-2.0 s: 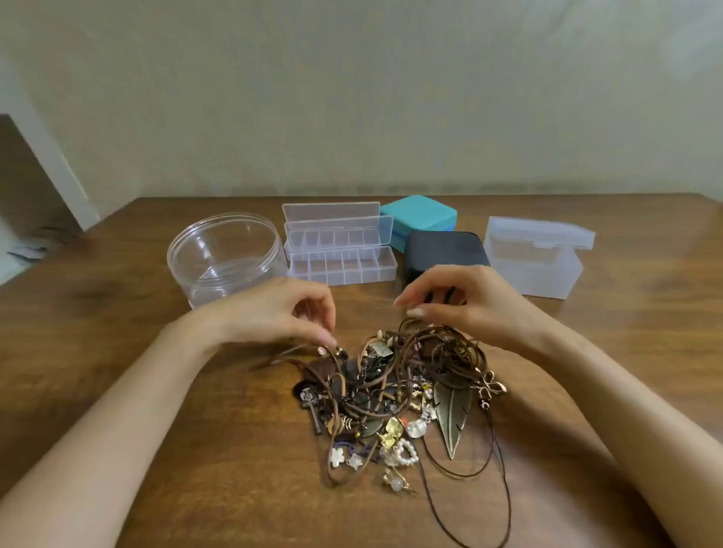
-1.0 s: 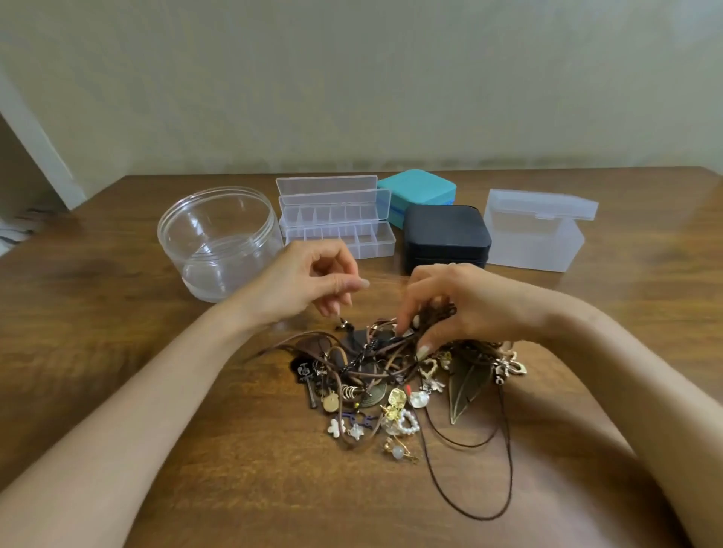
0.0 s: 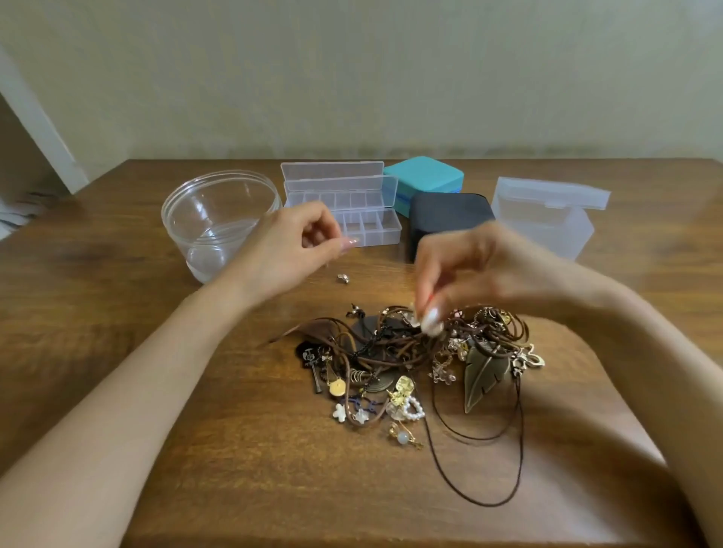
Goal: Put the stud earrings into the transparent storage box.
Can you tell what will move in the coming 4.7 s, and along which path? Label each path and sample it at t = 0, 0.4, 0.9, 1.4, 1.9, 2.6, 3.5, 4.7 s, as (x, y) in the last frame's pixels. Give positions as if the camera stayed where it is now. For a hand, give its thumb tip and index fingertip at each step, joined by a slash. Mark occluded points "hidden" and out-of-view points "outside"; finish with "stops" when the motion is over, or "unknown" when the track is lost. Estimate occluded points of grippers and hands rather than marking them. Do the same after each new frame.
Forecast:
tangled bunch of cord necklaces: (407, 348) (412, 347) (417, 355) (417, 354) (421, 347) (414, 341) stops
white and red stud earring: (432, 324) (387, 277) (380, 285) stops
white flower stud earring: (339, 412) (339, 412) (339, 412) (339, 412) (339, 412) hidden (374, 383) (387, 281)
white flower stud earring: (445, 376) (445, 376) (445, 376) (445, 376) (445, 376) (453, 392) (421, 322) (400, 294)
left hand: (359, 243)/(345, 244) (388, 396)/(405, 338) (336, 252)/(325, 251) (398, 359)/(409, 338) (369, 331)/(386, 324) (356, 446)/(361, 393) (365, 383)/(373, 377) (391, 265)/(394, 250)
right hand: (419, 326)/(418, 315) (379, 266)/(382, 263) (440, 276)/(435, 267) (446, 328)/(431, 312) (459, 304)/(450, 299) (435, 380)/(437, 371) (426, 323)/(440, 310) (391, 279)/(397, 269)

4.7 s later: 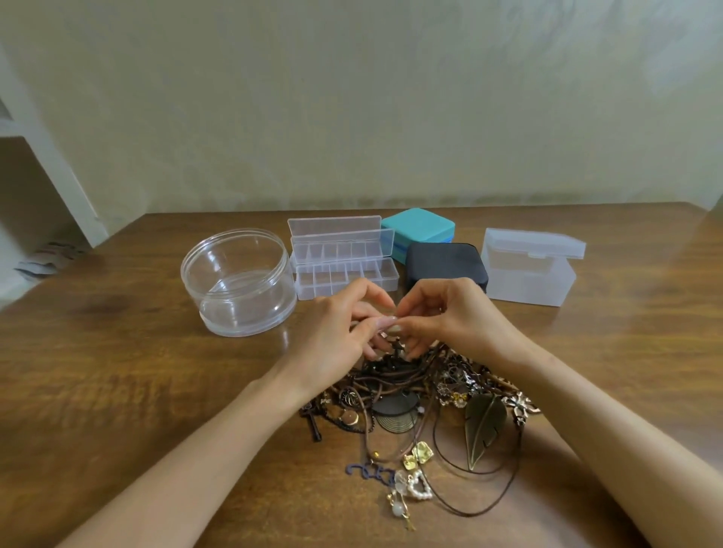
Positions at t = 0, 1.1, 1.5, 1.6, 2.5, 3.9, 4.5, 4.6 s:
transparent compartment storage box: (346, 277) (352, 298) (351, 290) stops
small silver stud earring: (346, 325) (346, 325) (346, 325) hidden hidden (373, 312) (393, 293) (391, 290)
white flower stud earring: (386, 330) (397, 294) stops
white flower stud earring: (399, 342) (397, 294) stops
left hand: (390, 315)/(393, 301) (343, 301)/(364, 300) (370, 300)/(370, 290) (386, 342)/(377, 323) (386, 344)/(385, 334) (376, 314)/(369, 310) (392, 295)/(392, 288) (390, 293)/(391, 284)
right hand: (390, 327)/(396, 317) (406, 283)/(393, 274) (431, 315)/(419, 317) (433, 335)/(420, 334) (406, 335)/(387, 331) (413, 311)/(410, 305) (402, 309)/(391, 287) (400, 304)/(395, 291)

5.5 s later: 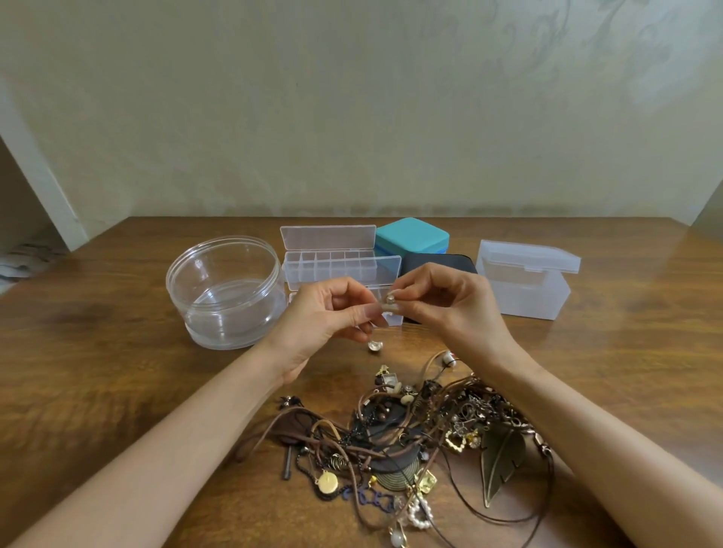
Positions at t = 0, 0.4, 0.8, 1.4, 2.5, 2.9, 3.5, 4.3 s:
white and red stud earring: (375, 346) (375, 346) (375, 346) (375, 346) (415, 315) (378, 300) (355, 306) (364, 316)
left hand: (383, 314)/(382, 307) (343, 306)/(347, 300) (339, 310)/(348, 307) (358, 312)/(360, 306) (351, 292)/(348, 291) (358, 295)/(355, 294) (337, 276)/(339, 273) (368, 354)/(369, 350)
right hand: (390, 306)/(397, 302) (380, 284)/(380, 279) (383, 274)/(376, 274) (432, 292)/(423, 288) (418, 313)/(418, 312) (385, 291)/(377, 281) (362, 279)/(358, 271) (377, 353)/(378, 347)

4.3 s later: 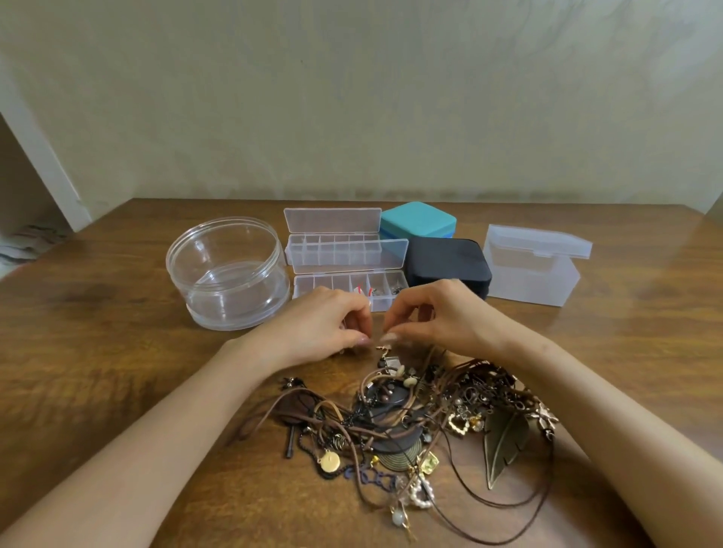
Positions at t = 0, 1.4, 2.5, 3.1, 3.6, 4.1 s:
tangled bunch of cord necklaces: (412, 412) (425, 422) (428, 410) (426, 414) (417, 414) (422, 409)
pearl heart earring: (459, 424) (459, 424) (446, 344) (446, 333) (392, 323) (392, 321)
small gold stud earring: (382, 347) (394, 335) stops
left hand: (372, 339)/(373, 335) (416, 467)/(445, 440) (463, 376)/(442, 330) (446, 339)/(439, 337) (390, 324)/(398, 319) (392, 321)/(398, 318)
right hand: (381, 337)/(383, 331) (458, 422)/(432, 407) (447, 351)/(442, 344) (481, 375)/(468, 364) (461, 420)/(436, 404) (481, 391)/(478, 375)

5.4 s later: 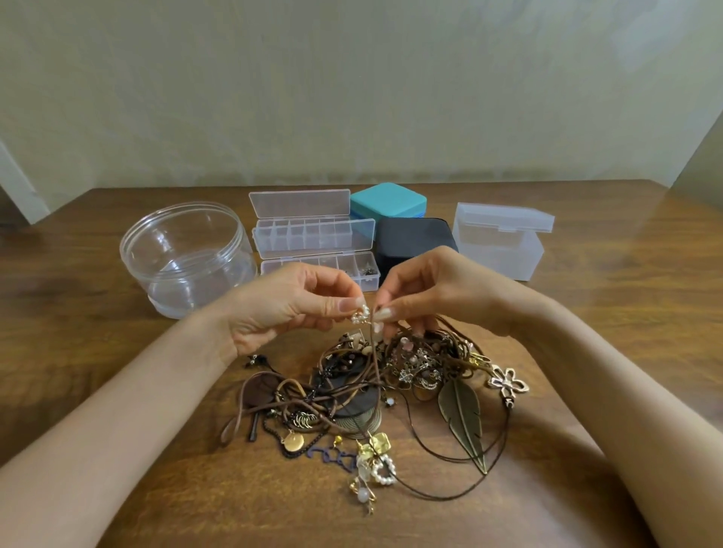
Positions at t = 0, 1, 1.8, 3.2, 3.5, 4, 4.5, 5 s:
pearl heart earring: (361, 313) (321, 317) hidden (322, 326) (322, 326) (322, 326) (322, 326) (330, 304)
pearl heart earring: (383, 470) (383, 470) (383, 470) (384, 478) (377, 478) (353, 450) (387, 282) (377, 291)
round gold and pearl stud earring: (378, 325) (378, 309) stops
left hand: (361, 315)/(364, 311) (331, 310)/(322, 305) (363, 317)/(350, 324) (318, 297)/(312, 292) (320, 305)/(312, 302) (319, 298)/(303, 301) (323, 283)/(318, 281) (340, 335)/(328, 317)
right hand: (377, 315)/(375, 316) (406, 356)/(400, 352) (356, 440)/(342, 427) (376, 482)/(338, 450) (369, 478)/(349, 456) (357, 439)/(348, 425) (388, 288)/(380, 274) (380, 295)/(377, 288)

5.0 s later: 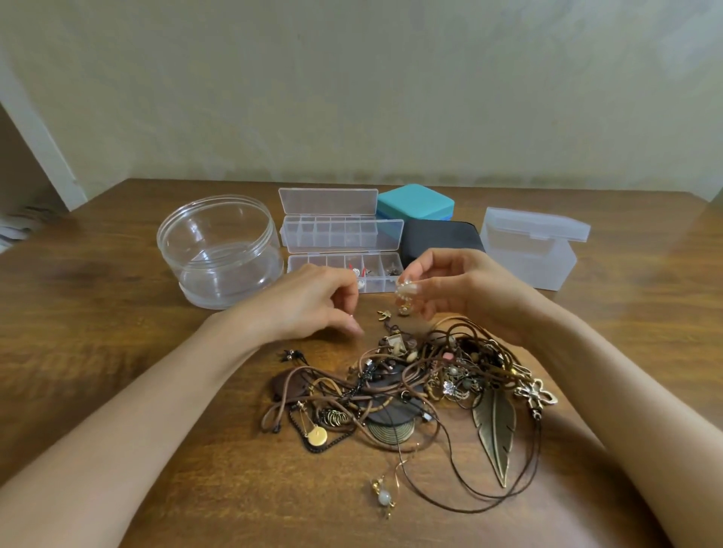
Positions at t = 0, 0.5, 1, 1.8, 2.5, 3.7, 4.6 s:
pearl heart earring: (356, 302) (367, 281) (335, 262) (334, 277) stops
pearl heart earring: (406, 292) (396, 288) (358, 269) (334, 277) stops
gold hook earring with pale bead: (384, 497) (384, 497) (384, 497) (384, 497) (384, 497) (382, 478) (314, 339)
left hand: (364, 333)/(354, 315) (364, 279)/(373, 273) (340, 257)/(336, 248) (343, 300)/(328, 288) (349, 304)/(351, 293) (356, 258)/(347, 268) (343, 285)/(324, 310)
right hand: (409, 296)/(405, 289) (404, 289)/(396, 282) (365, 254)/(364, 250) (402, 304)/(397, 305) (398, 304)/(398, 301) (389, 474)/(380, 458) (356, 280)/(358, 271)

